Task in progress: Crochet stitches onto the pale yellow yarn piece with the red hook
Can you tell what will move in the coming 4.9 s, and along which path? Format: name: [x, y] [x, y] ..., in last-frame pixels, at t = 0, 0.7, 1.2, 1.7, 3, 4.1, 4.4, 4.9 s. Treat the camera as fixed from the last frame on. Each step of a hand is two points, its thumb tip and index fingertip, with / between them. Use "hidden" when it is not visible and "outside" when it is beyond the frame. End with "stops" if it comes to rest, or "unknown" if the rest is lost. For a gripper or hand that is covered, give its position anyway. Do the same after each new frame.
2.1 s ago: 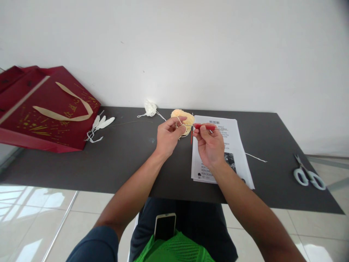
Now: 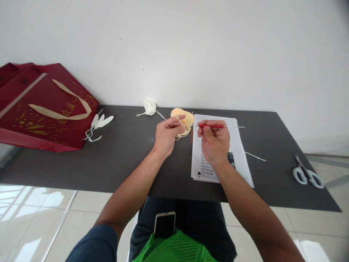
red crochet hook: [210, 126] [211, 127] [210, 126] [202, 127] [199, 128] [183, 122] [185, 120] [200, 127]
pale yellow crochet piece: [185, 128] [182, 131] [182, 133] [186, 127] [187, 129] [170, 124] [172, 125] [187, 126]
left hand: [188, 128]/[185, 116] [184, 131]/[187, 123] [182, 133]/[186, 129] [190, 128]/[191, 125] [189, 131]/[188, 118] [171, 122]/[171, 119] [174, 122]/[173, 119] [189, 127]/[186, 116]
right hand: [205, 125]/[209, 125] [206, 126]/[210, 126] [206, 125]/[211, 125] [199, 125]/[202, 126] [197, 126]/[198, 126] [201, 132]/[197, 128] [193, 136]/[188, 131] [197, 126]/[195, 125]

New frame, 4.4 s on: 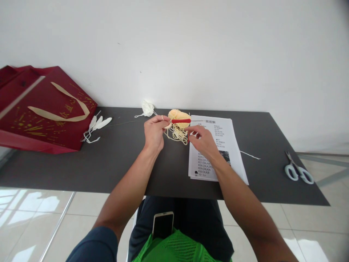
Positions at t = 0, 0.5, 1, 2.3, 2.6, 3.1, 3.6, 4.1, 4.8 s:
red crochet hook: [181, 121] [196, 127] [198, 127] [205, 129] [204, 130] [202, 136] [204, 130] [195, 142] [193, 139]
pale yellow crochet piece: [168, 125] [183, 126] [183, 127] [179, 127] stops
left hand: [171, 122]/[170, 120] [185, 127]/[182, 117] [184, 127]/[181, 117] [178, 128]/[176, 119] [178, 127]/[176, 119] [178, 126]/[174, 118] [178, 127]/[174, 119] [177, 126]/[171, 119] [178, 125]/[171, 117]
right hand: [190, 136]/[184, 131] [193, 125]/[190, 125] [196, 124]/[194, 125] [199, 128]/[201, 127] [198, 130]/[200, 128] [193, 135]/[195, 133] [197, 129]/[198, 127] [187, 140]/[187, 135] [186, 139]/[186, 134]

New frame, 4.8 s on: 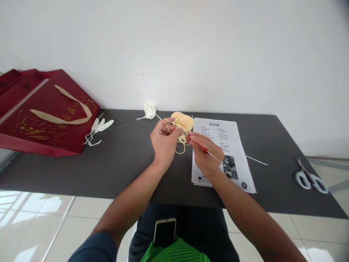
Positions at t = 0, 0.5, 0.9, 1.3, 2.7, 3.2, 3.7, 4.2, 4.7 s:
red crochet hook: [198, 145] [199, 142] [207, 133] [211, 139] [203, 131] [202, 136] [203, 132] [212, 128] [214, 130]
left hand: [182, 129]/[175, 120] [184, 128]/[179, 116] [188, 130]/[182, 116] [186, 131]/[177, 114] [189, 130]/[179, 111] [189, 127]/[175, 111] [189, 127]/[180, 116] [189, 129]/[178, 114] [187, 133]/[181, 116]
right hand: [190, 144]/[191, 139] [191, 141]/[191, 136] [201, 131]/[202, 130] [202, 136]/[203, 136] [200, 128]/[200, 129] [196, 136]/[196, 130] [197, 132]/[197, 128] [207, 128]/[210, 128] [207, 130]/[211, 130]

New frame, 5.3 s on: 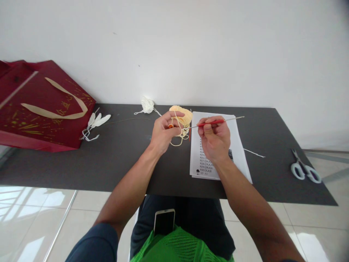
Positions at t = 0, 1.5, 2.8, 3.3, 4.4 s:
red crochet hook: [211, 123] [200, 124] [207, 125] [209, 126] [195, 139]
left hand: [182, 131]/[183, 116] [187, 125]/[180, 106] [184, 124]/[172, 105] [183, 123]/[170, 105] [182, 121]/[169, 110]
right hand: [206, 122]/[209, 123] [198, 121]/[197, 122] [203, 124]/[205, 125] [203, 125]/[207, 125] [189, 139]/[186, 133]

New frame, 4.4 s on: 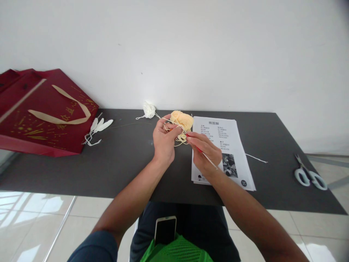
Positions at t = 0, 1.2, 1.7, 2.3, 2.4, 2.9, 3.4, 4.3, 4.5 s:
red crochet hook: [196, 145] [209, 137] [210, 127] [207, 128] [207, 128] [209, 128] [209, 128] [202, 130] [203, 129]
left hand: [183, 127]/[171, 116] [185, 132]/[172, 111] [188, 131]/[179, 114] [186, 128]/[178, 114] [186, 128]/[178, 114] [184, 129]/[177, 113] [184, 128]/[177, 113] [189, 130]/[174, 110] [189, 131]/[173, 109]
right hand: [191, 144]/[188, 139] [202, 135]/[204, 134] [206, 126]/[207, 126] [204, 125]/[204, 127] [204, 125]/[204, 127] [206, 125]/[207, 127] [205, 125]/[207, 127] [200, 126]/[199, 127] [200, 126]/[199, 127]

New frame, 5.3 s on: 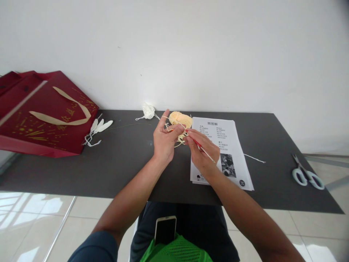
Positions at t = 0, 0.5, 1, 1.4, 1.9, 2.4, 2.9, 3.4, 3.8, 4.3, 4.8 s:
red crochet hook: [195, 142] [202, 129] [211, 128] [212, 129] [211, 128] [210, 129] [203, 128] [199, 130] [199, 133] [203, 132] [203, 131]
pale yellow crochet piece: [184, 130] [186, 131] [184, 130] [183, 133] [182, 136] [181, 137] [184, 131] [186, 132] [187, 133] [190, 132] [191, 133]
left hand: [184, 125]/[168, 110] [188, 130]/[176, 114] [186, 130]/[174, 112] [185, 133]/[178, 114] [184, 136]/[183, 119] [181, 140]/[184, 125] [186, 130]/[185, 123] [185, 132]/[175, 111] [189, 133]/[182, 117] [193, 133]/[184, 117] [193, 134]/[186, 123]
right hand: [187, 141]/[189, 134] [200, 128]/[199, 127] [207, 125]/[208, 126] [205, 128]/[209, 128] [207, 128]/[209, 129] [206, 128]/[208, 129] [202, 125]/[202, 127] [196, 128]/[196, 129] [190, 134]/[196, 132] [194, 132]/[199, 129] [195, 132]/[201, 130]

